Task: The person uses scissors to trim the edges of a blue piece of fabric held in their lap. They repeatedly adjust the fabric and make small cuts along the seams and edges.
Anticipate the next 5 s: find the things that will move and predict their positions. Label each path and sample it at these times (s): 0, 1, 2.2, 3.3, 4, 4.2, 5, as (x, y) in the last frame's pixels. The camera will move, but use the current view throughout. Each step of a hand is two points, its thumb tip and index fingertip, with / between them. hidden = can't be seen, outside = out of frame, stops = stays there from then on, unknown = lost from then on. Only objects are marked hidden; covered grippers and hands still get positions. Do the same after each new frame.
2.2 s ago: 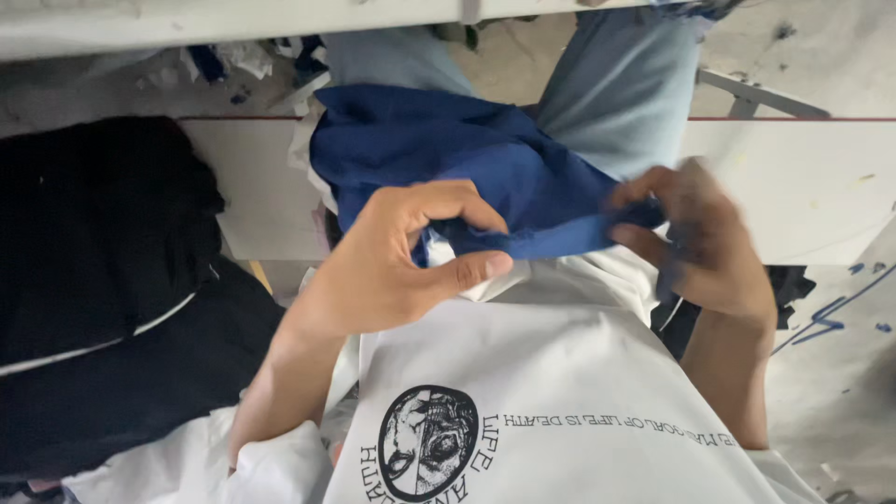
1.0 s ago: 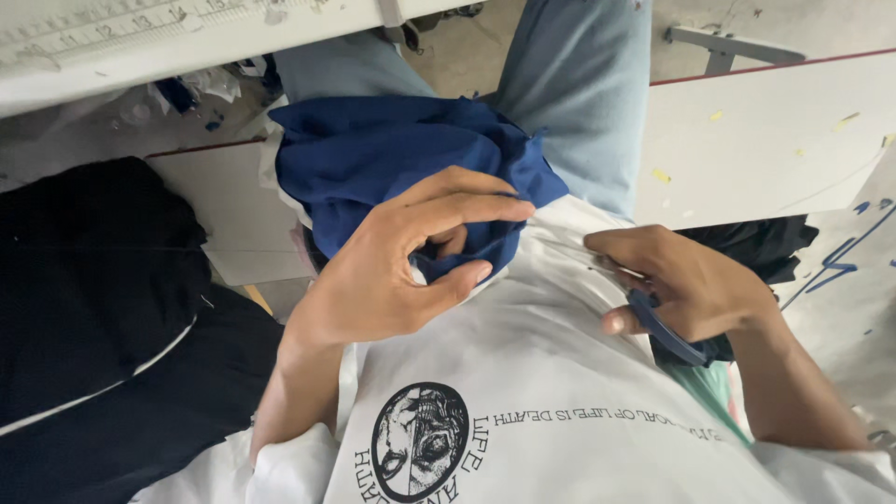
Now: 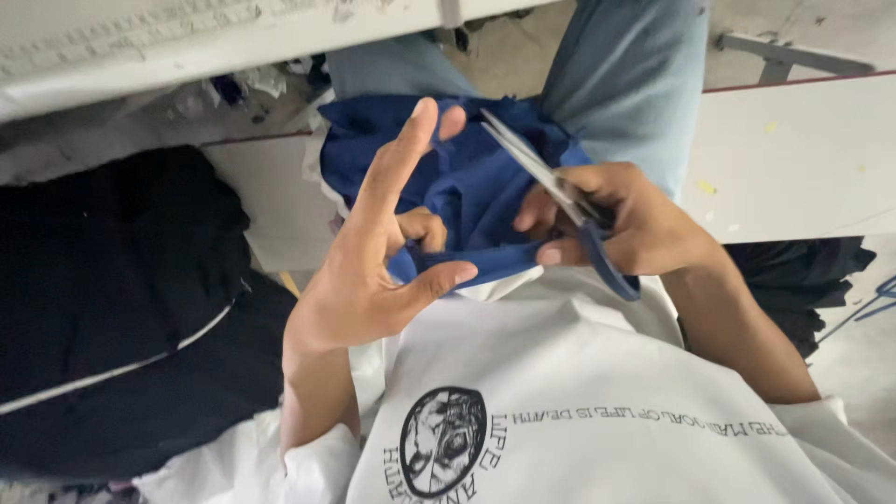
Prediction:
blue fabric garment: (462, 182) (445, 177) (511, 180) (528, 170) (603, 178) (564, 176) (504, 146)
blue-handled scissors: (568, 200) (548, 211) (705, 166) (799, 170) outside (854, 163) (719, 364)
left hand: (478, 271)/(422, 121) (232, 219)/(215, 180) (372, 183)/(372, 218) (503, 221)/(485, 177) (581, 260)/(586, 260) (569, 269)/(554, 284) (570, 233)/(581, 238)
right hand: (541, 268)/(532, 236) (509, 279)/(539, 245) (634, 231)/(643, 195) (723, 232)/(747, 205) (821, 238)/outside (783, 224)/(805, 204) (790, 413)/(649, 387)

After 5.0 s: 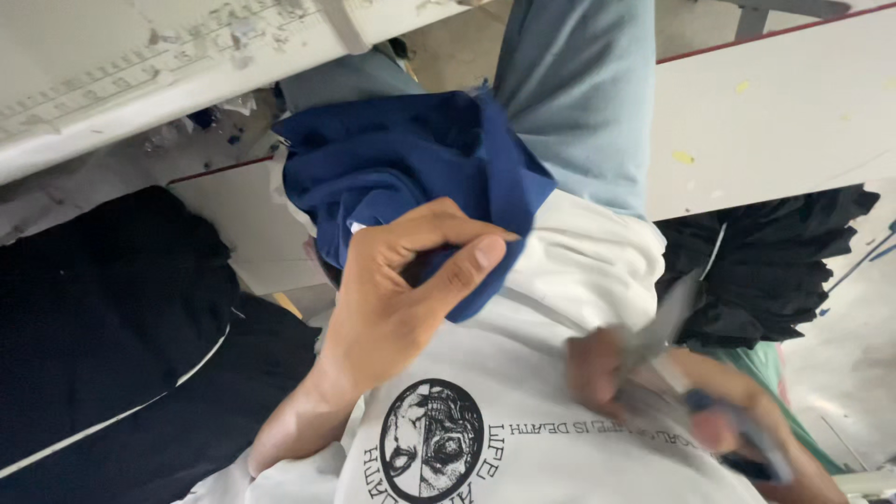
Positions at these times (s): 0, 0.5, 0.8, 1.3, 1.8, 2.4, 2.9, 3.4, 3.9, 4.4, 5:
blue fabric garment: (417, 171) (409, 174) (406, 175) (405, 176) (393, 167) (398, 172) (407, 177) (401, 180) stops
blue-handled scissors: (669, 371) (606, 360) (593, 356) (578, 353) (577, 333) (585, 350) (569, 347) (582, 348) stops
left hand: (496, 254)/(514, 254) (489, 261)/(519, 254) (485, 261)/(516, 254) (501, 283)/(508, 269) (492, 268)/(496, 263) (488, 269)/(504, 263) (493, 278)/(502, 279) (493, 274)/(501, 273) (487, 275)/(503, 268) (485, 267)/(501, 259) (480, 268)/(496, 257)
right hand: (731, 428)/(609, 393) (678, 428)/(584, 396) (654, 419)/(577, 397) (604, 418)/(573, 391) (591, 393)/(577, 369) (617, 413)/(583, 387) (576, 407)/(584, 386) (611, 409)/(580, 384) (611, 413)/(585, 384) (609, 411)/(588, 387) (600, 411)/(584, 383)

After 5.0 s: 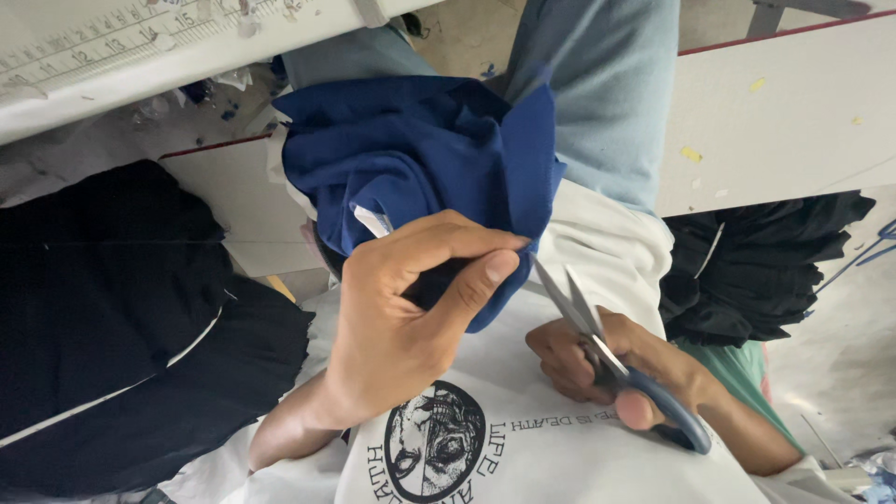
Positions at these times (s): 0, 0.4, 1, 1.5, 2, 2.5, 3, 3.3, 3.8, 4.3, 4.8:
blue fabric garment: (423, 165) (425, 164) (423, 173) (424, 176) (414, 170) (395, 187) (450, 179) (432, 152) (412, 162) (414, 167) (405, 171)
blue-handled scissors: (605, 354) (602, 352) (594, 354) (636, 324) (579, 236) (579, 218) (660, 212) (655, 229) (688, 258) (573, 314) (577, 319)
left hand: (511, 264)/(526, 253) (510, 262)/(526, 251) (518, 272)/(530, 282) (512, 287)/(534, 278) (518, 289)/(525, 283) (476, 300)/(510, 305) (426, 267)/(428, 286) (577, 295)/(560, 259) (535, 266)/(543, 257) (530, 276)/(534, 281) (528, 264)/(530, 270)
right hand: (630, 418)/(602, 385) (627, 415)/(602, 387) (605, 412)/(596, 380) (667, 390)/(608, 367) (538, 292)/(534, 257) (545, 298)/(544, 290) (617, 268)/(597, 269) (580, 280)/(572, 265) (633, 307)/(634, 285) (551, 378)/(586, 346) (566, 380)/(584, 344)

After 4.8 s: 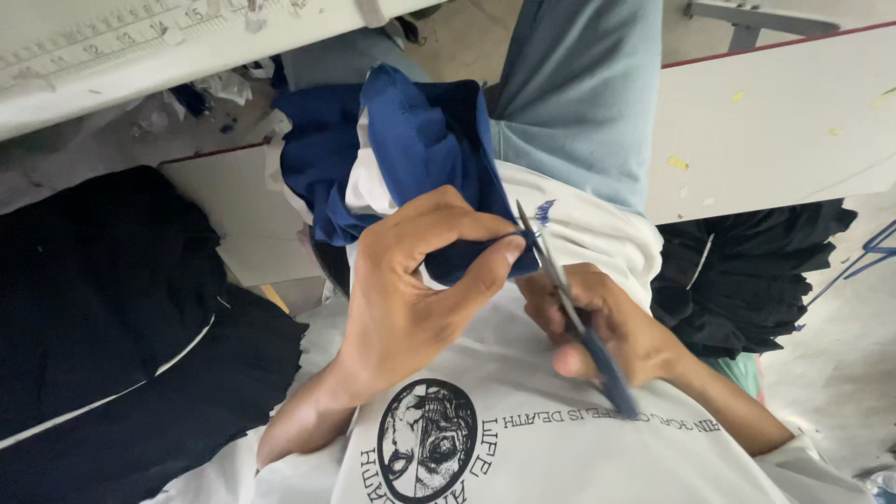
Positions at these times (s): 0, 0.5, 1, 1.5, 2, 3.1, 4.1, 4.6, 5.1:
blue fabric garment: (399, 154) (398, 155) (395, 151) (388, 152) (396, 148) (397, 152) (391, 158) (429, 159) (349, 170)
blue-handled scissors: (567, 305) (562, 303) (570, 296) (614, 330) (598, 335) (602, 337) (592, 336) outside hidden
left hand: (518, 245)/(520, 251) (514, 241)/(512, 254) (508, 243)/(512, 247) (484, 237)/(505, 235) (493, 243)/(511, 232) (497, 248)/(518, 238) (517, 259)/(526, 277) (592, 301)/(588, 317) (508, 231)/(526, 210)
right hand: (556, 361)/(575, 332) (551, 352)/(575, 331) (578, 345)/(577, 329) (632, 369)/(614, 377) (623, 376)/(605, 382) (624, 380)/(613, 381) (625, 407)/(583, 384) outside unknown

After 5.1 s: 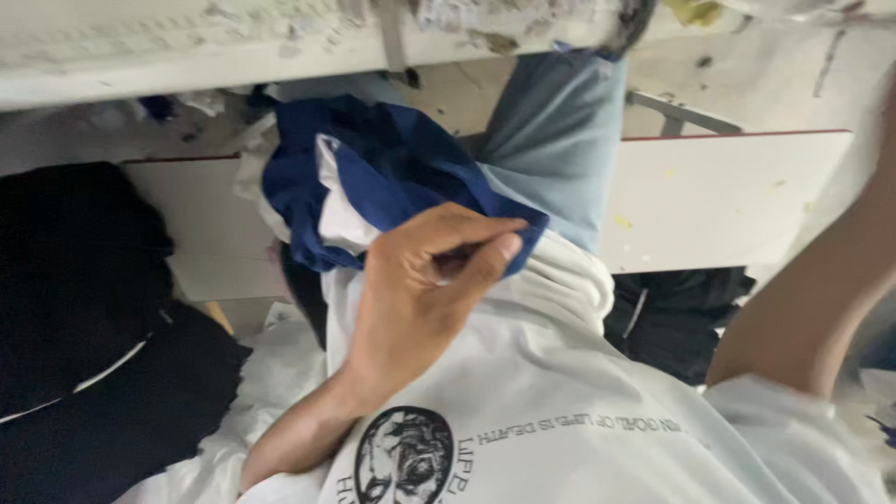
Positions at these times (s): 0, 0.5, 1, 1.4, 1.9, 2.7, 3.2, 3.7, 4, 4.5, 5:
blue fabric garment: (378, 179) (417, 167) (393, 185) (354, 178) (363, 176) (362, 170) (374, 177) (373, 151) (378, 187) (406, 162) (435, 165)
left hand: (514, 246)/(529, 230) (528, 255)/(533, 259) (510, 265)/(503, 281) (481, 265)/(473, 279) (484, 261)/(479, 276) (492, 283)/(486, 282) (482, 279)/(470, 275) (463, 279)/(458, 284) (469, 279)/(459, 275) (487, 271)/(485, 231) (488, 284)/(468, 243)

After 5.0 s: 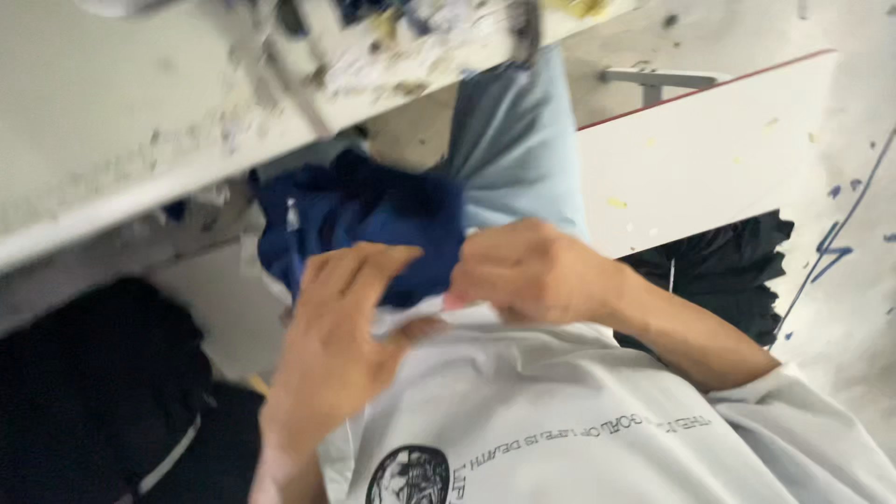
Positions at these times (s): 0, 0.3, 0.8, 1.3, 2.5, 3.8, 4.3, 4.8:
blue fabric garment: (367, 221) (374, 221) (363, 233) (357, 223) (385, 247) (380, 252) (388, 237) (386, 229)
left hand: (442, 316)/(421, 281) (499, 272)/(487, 277) (487, 260)/(477, 270) (481, 269)/(474, 260) (400, 324)/(432, 309) (429, 345)/(434, 356) (445, 334)/(451, 343) (463, 308)/(461, 321)
right hand: (489, 290)/(464, 291) (513, 236)/(571, 240) (504, 175)/(523, 214) (524, 224)/(522, 205) (581, 235)/(569, 249) (574, 230)/(572, 252) (548, 226)/(541, 231) unknown

